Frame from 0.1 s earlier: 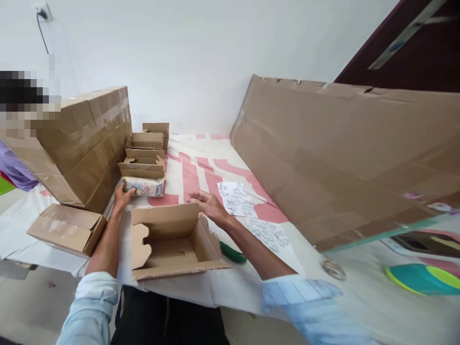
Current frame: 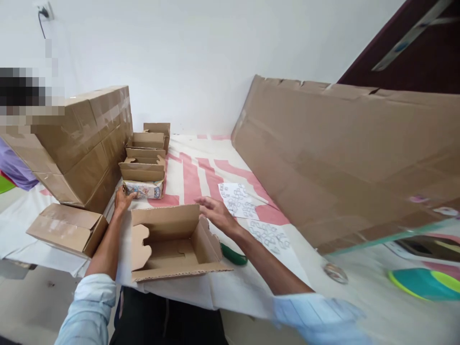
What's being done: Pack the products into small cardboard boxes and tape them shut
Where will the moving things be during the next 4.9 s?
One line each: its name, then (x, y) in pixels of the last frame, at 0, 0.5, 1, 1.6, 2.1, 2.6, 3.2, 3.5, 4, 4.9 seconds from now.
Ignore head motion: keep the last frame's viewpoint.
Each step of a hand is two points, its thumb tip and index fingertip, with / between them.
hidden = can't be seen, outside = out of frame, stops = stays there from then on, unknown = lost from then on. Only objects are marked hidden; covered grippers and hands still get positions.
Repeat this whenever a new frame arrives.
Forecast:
printed snack packet: (143, 190) (144, 188) (148, 177) (154, 169) (156, 165) stops
small open cardboard box: (175, 244) (175, 244) (175, 244) (175, 244) (180, 245) (141, 197) (152, 201) (153, 202) (162, 210) (162, 212)
left hand: (137, 191)/(129, 186) (148, 200)/(147, 189) (151, 188)/(150, 177) (154, 175)/(153, 169) (171, 292)/(182, 272) (123, 209)/(120, 210) (127, 208)/(121, 212) (127, 210)/(124, 213) (126, 217)/(126, 223) (124, 222)/(124, 221)
right hand: (193, 205)/(192, 203) (223, 254)/(219, 245) (224, 252)/(219, 244) (224, 252)/(219, 243) (225, 251)/(221, 243) (225, 249)/(220, 240) (227, 247)/(221, 239) (227, 246)/(222, 239) (191, 233)/(188, 214) (183, 231)/(179, 224)

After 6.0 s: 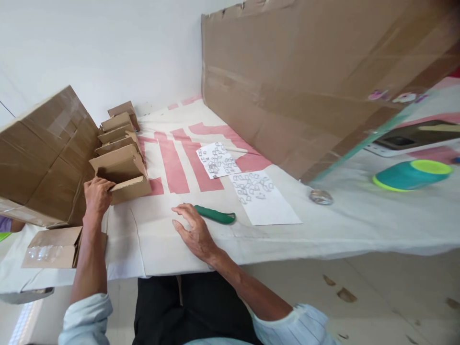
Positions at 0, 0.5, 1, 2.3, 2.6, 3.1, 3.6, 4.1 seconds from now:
small taped cardboard box: (60, 248) (60, 248) (60, 248) (59, 274) (85, 295) (112, 323) (135, 333) outside
green utility knife: (212, 215) (212, 215) (212, 215) (209, 223) (209, 223) (206, 223) (217, 227) hidden
left hand: (110, 193)/(117, 188) (137, 195)/(136, 200) (133, 178)/(133, 184) (42, 258)/(34, 257) (80, 258)/(75, 251) (117, 291)/(111, 242) (144, 303)/(125, 247) (156, 307)/(128, 259)
right hand: (177, 220)/(170, 212) (212, 220)/(210, 211) (213, 220)/(211, 212) (216, 226)/(215, 218) (216, 226)/(215, 217) (214, 225)/(213, 216) (217, 227)/(215, 218) (222, 231)/(218, 223)

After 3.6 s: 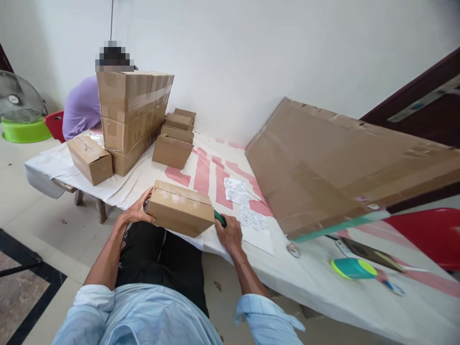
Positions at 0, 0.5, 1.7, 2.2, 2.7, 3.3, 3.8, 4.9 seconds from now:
small taped cardboard box: (180, 209) (185, 209) (171, 202) (171, 203) stops
green utility knife: (220, 218) hidden hidden hidden (215, 215) (216, 194) (182, 191) (216, 189)
left hand: (157, 221)/(156, 187) (169, 224)/(166, 188) (177, 225)/(170, 197) (163, 223)/(156, 194) (155, 217)/(146, 190) (152, 219)/(151, 194) (153, 222)/(152, 194) (152, 217)/(151, 188)
right hand: (217, 221)/(218, 216) (219, 225)/(218, 220) (184, 193)/(177, 189) (191, 201)/(188, 195) (212, 216)/(213, 216) (218, 198)/(215, 202) (182, 192)/(182, 195) (211, 189)/(218, 194)

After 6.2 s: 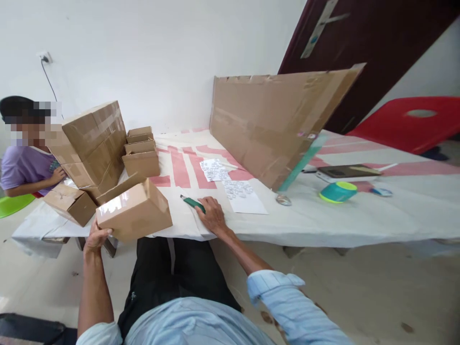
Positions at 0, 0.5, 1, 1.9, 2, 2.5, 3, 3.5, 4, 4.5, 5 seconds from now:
small taped cardboard box: (134, 209) (139, 214) (135, 227) (138, 226) (134, 226) (139, 225) (130, 190) (124, 187) stops
green utility knife: (193, 203) (194, 207) (194, 214) stops
yellow snack box: hidden hidden (152, 217) (155, 214) (155, 213) (152, 204) (158, 176) (162, 220) (148, 195) (166, 195) (167, 189)
right hand: (196, 206)/(194, 202) (174, 199)/(173, 196) (188, 222)/(173, 220) unknown

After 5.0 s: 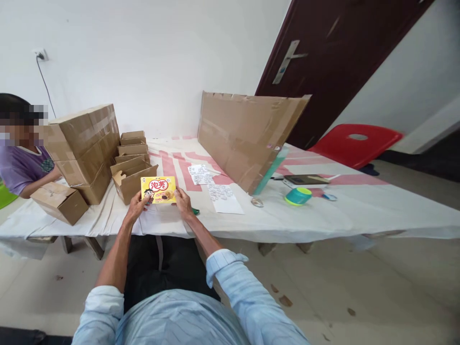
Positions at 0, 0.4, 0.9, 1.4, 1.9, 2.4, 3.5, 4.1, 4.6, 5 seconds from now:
small taped cardboard box: (133, 179) (133, 179) (133, 179) (133, 179) (133, 179) (134, 167) (137, 165) (130, 170) stops
green utility knife: (195, 211) (195, 211) (195, 211) (195, 211) (195, 211) (195, 211) (195, 211) (195, 211) (173, 197) (174, 198)
yellow snack box: (158, 190) (158, 173) (159, 165) (159, 186) (173, 188) (183, 174) hidden hidden hidden hidden
left hand: (153, 195)/(149, 194) (146, 180)/(145, 173) (140, 172)/(141, 164) (147, 190)/(148, 187) (129, 194)/(117, 187) (129, 199)/(122, 177) (130, 211)/(124, 192) (124, 187)/(114, 181) (142, 196)/(143, 200) (142, 190)/(143, 195)
right hand: (173, 189)/(171, 186) (178, 173)/(174, 166) (181, 166)/(176, 157) (175, 187)/(173, 181) (182, 192)/(185, 189) (187, 179)/(194, 176) unknown

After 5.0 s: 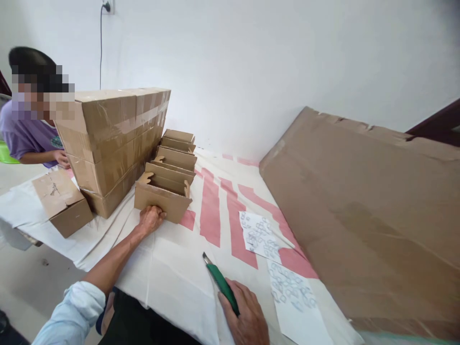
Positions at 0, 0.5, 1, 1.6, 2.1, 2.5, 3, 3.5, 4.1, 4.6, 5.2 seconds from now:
small taped cardboard box: (163, 195) (166, 179) (172, 177) stops
small taped cardboard box: (63, 202) (63, 202) (63, 202) (63, 202) (63, 202) (63, 202) (63, 202) (63, 202) (63, 202) (66, 200) (120, 232)
green utility knife: (221, 284) (221, 282) (221, 282) (224, 290) (249, 280) (231, 280) (230, 283) (227, 289) (224, 292) stops
left hand: (164, 214)/(163, 221) (171, 197)/(167, 194) (170, 210)/(172, 206) (139, 245)/(143, 236) (130, 255)/(130, 248) (124, 252)/(123, 241) (115, 257)/(115, 246) (101, 260)/(103, 255) (51, 218)/(46, 217) (48, 186)/(49, 185) (97, 239)/(89, 226)
right hand: (222, 295)/(224, 281) (223, 293)/(224, 281) (224, 293)/(224, 279) (227, 295)/(227, 287) (247, 291)/(247, 284) (228, 288)/(227, 281) (228, 291)/(227, 284) (227, 296)/(227, 290) stops

